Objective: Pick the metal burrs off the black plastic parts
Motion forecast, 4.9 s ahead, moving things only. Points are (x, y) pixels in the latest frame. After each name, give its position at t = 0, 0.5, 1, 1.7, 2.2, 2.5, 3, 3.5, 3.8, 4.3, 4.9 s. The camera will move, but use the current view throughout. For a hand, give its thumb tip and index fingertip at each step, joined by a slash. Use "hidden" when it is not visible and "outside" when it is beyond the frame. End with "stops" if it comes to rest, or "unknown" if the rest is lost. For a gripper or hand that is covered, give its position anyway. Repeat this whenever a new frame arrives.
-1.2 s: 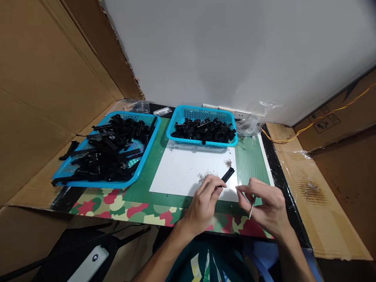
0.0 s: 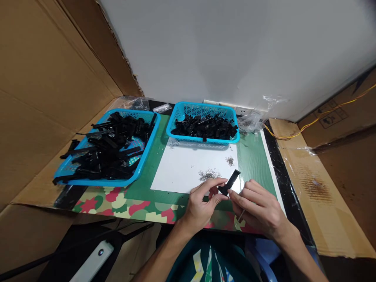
black plastic part: (230, 183) (232, 183) (234, 183) (231, 187) (231, 187) (231, 187) (235, 184) (214, 168) (212, 166) (212, 165) (228, 173)
thin metal pick tool: (241, 214) (241, 213) (241, 192) (242, 169) (237, 170) (235, 172) (252, 166) (231, 180) (228, 179) (243, 182) (240, 188)
left hand: (228, 194)/(226, 181) (225, 192)/(224, 192) (228, 191)/(229, 186) (230, 190)/(231, 186) (230, 190)/(232, 186) (230, 190)/(232, 187) (231, 190)/(233, 186) (211, 177)/(208, 173) (211, 178)/(208, 172) (213, 180)/(219, 181) (226, 183)/(226, 191)
right hand: (236, 199)/(228, 199) (240, 196)/(230, 197) (241, 186)/(236, 192) (235, 175)/(234, 180) (230, 177)/(231, 182) (230, 178)/(230, 185) (250, 170)/(243, 171) (235, 180)/(233, 178) (232, 181)/(229, 181) (233, 181)/(232, 186) (233, 185)/(230, 188)

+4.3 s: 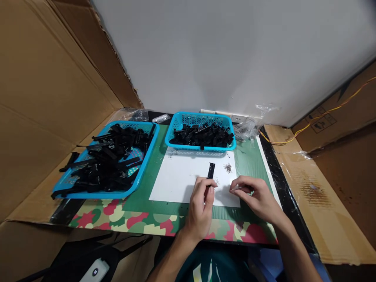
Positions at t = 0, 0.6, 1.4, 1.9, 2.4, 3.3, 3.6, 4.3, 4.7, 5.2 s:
black plastic part: (210, 173) (226, 181) (232, 184) (234, 191) (231, 196) (229, 197) (230, 197) (230, 196) (230, 195) (237, 196)
thin metal pick tool: (241, 189) (238, 196) (253, 214) (254, 231) (249, 236) (248, 233) (248, 231) (248, 228) (246, 226) (249, 219)
left hand: (212, 188)/(218, 189) (224, 191)/(225, 199) (231, 195)/(226, 175) (235, 206)/(232, 186) (231, 209)/(227, 192) (231, 210)/(227, 194) (234, 213)/(228, 192) (229, 209)/(228, 192) (230, 206)/(230, 193) (231, 207)/(238, 195)
right hand: (232, 188)/(231, 193) (231, 192)/(228, 195) (244, 195)/(237, 192) (247, 210)/(238, 205) (246, 216)/(236, 212) (240, 212)/(235, 215) (243, 213)/(235, 213) (244, 211)/(238, 220) (246, 209)/(237, 218) (244, 201)/(231, 201)

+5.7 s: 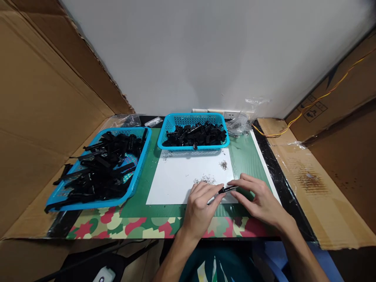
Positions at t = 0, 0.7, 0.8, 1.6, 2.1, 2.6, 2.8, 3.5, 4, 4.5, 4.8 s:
black plastic part: (226, 190) (224, 189) (223, 190) (226, 184) (227, 182) (226, 190) (227, 190) (219, 182) (223, 187) (224, 189) (226, 191)
thin metal pick tool: (216, 196) (229, 173) (228, 174) (240, 167) (217, 190) (222, 191) (218, 196) (231, 208) (237, 210) (239, 214) (242, 215)
left hand: (224, 193)/(225, 186) (222, 193)/(225, 189) (221, 193)/(224, 191) (222, 191)/(224, 186) (218, 190)/(221, 187) (220, 193)/(225, 190) (221, 193)/(225, 190) (214, 196)/(220, 197) (214, 202)/(224, 203) stops
right hand: (233, 190)/(226, 185) (224, 179)/(224, 183) (223, 180)/(223, 184) (238, 173)/(231, 172) (227, 187)/(221, 183) (225, 189)/(224, 192) (226, 192)/(226, 194) (229, 196)/(224, 200) (231, 198)/(226, 200) (232, 202)/(227, 203) (232, 204)/(226, 206)

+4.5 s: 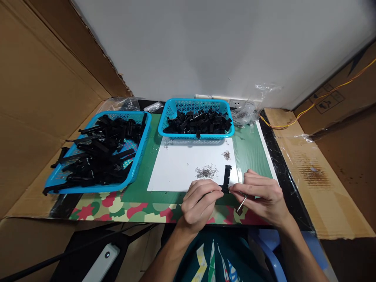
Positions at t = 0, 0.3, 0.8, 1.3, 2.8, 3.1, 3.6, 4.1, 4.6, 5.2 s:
black plastic part: (227, 179) (228, 181) (228, 179) (226, 180) (223, 179) (226, 180) (225, 179) (224, 181) (231, 176) (229, 134)
thin metal pick tool: (241, 204) (244, 205) (243, 202) (241, 194) (229, 166) (236, 163) (235, 166) (247, 160) (260, 154) (240, 135)
left hand: (214, 193)/(224, 195) (215, 192)/(225, 195) (216, 191)/(225, 193) (218, 184)/(222, 179) (222, 181)/(226, 180) (224, 182)/(228, 177) (222, 180)/(227, 181) (221, 181)/(226, 184) (224, 181)/(226, 175) (202, 165)/(206, 159)
right hand: (234, 192)/(229, 193) (234, 194)/(228, 195) (234, 192)/(226, 192) (235, 183)/(229, 185) (223, 171)/(225, 177) (228, 167)/(229, 173) (226, 172)/(227, 175) (227, 174)/(226, 179) (255, 156)/(249, 154) (238, 136)/(235, 138)

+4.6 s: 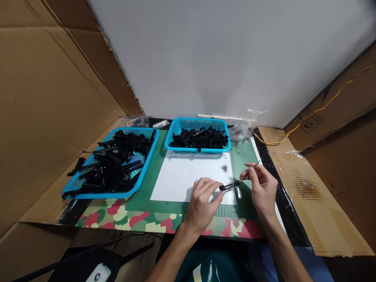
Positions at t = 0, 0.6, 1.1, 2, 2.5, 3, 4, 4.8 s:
black plastic part: (229, 186) (227, 148) (220, 131) hidden hidden hidden hidden hidden
black plastic part: (133, 164) (133, 164) (133, 164) (133, 164) (128, 165) (132, 151) (191, 173) (196, 175)
thin metal pick tool: (254, 166) (236, 149) (222, 129) (229, 164) (235, 131) (232, 148) (233, 157) (230, 161)
left hand: (223, 191)/(224, 185) (203, 175)/(207, 169) (202, 185)/(206, 189) (130, 171)/(132, 163) (126, 163)/(125, 164) (139, 150)/(133, 146) (188, 167)/(190, 167) (199, 175)/(199, 172)
right hand: (249, 167)/(245, 166) (234, 150)/(232, 152) (216, 125)/(219, 130) (225, 165)/(226, 169) (229, 131)/(229, 135) (227, 148)/(229, 155) (228, 161)/(229, 165) (229, 162)/(229, 165)

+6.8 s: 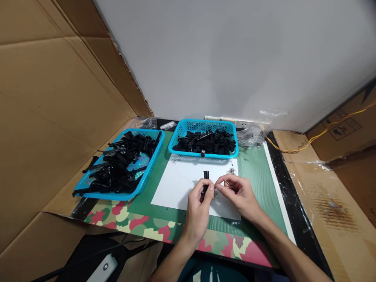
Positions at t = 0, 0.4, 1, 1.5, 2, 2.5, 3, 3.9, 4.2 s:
black plastic part: (206, 183) (210, 185) (228, 199) (228, 199) (228, 199) (228, 199) (227, 200) (229, 200) (227, 196)
thin metal pick tool: (226, 184) (239, 181) (245, 197) (242, 193) (241, 194) (240, 196) (247, 189) (245, 185) (245, 183)
left hand: (214, 184)/(216, 191) (213, 193)/(210, 180) (228, 206)/(232, 196) (228, 205)/(231, 198) (228, 205)/(231, 198) (228, 205)/(232, 202) (228, 205)/(231, 201) (228, 206)/(231, 205) (224, 200)/(229, 205)
right hand: (217, 185)/(216, 188) (229, 181)/(228, 182) (240, 198)/(240, 204) (235, 193)/(239, 201) (235, 192)/(236, 198) (234, 193)/(235, 201) (245, 188)/(237, 183) (236, 187)/(238, 191) (235, 184)/(238, 189)

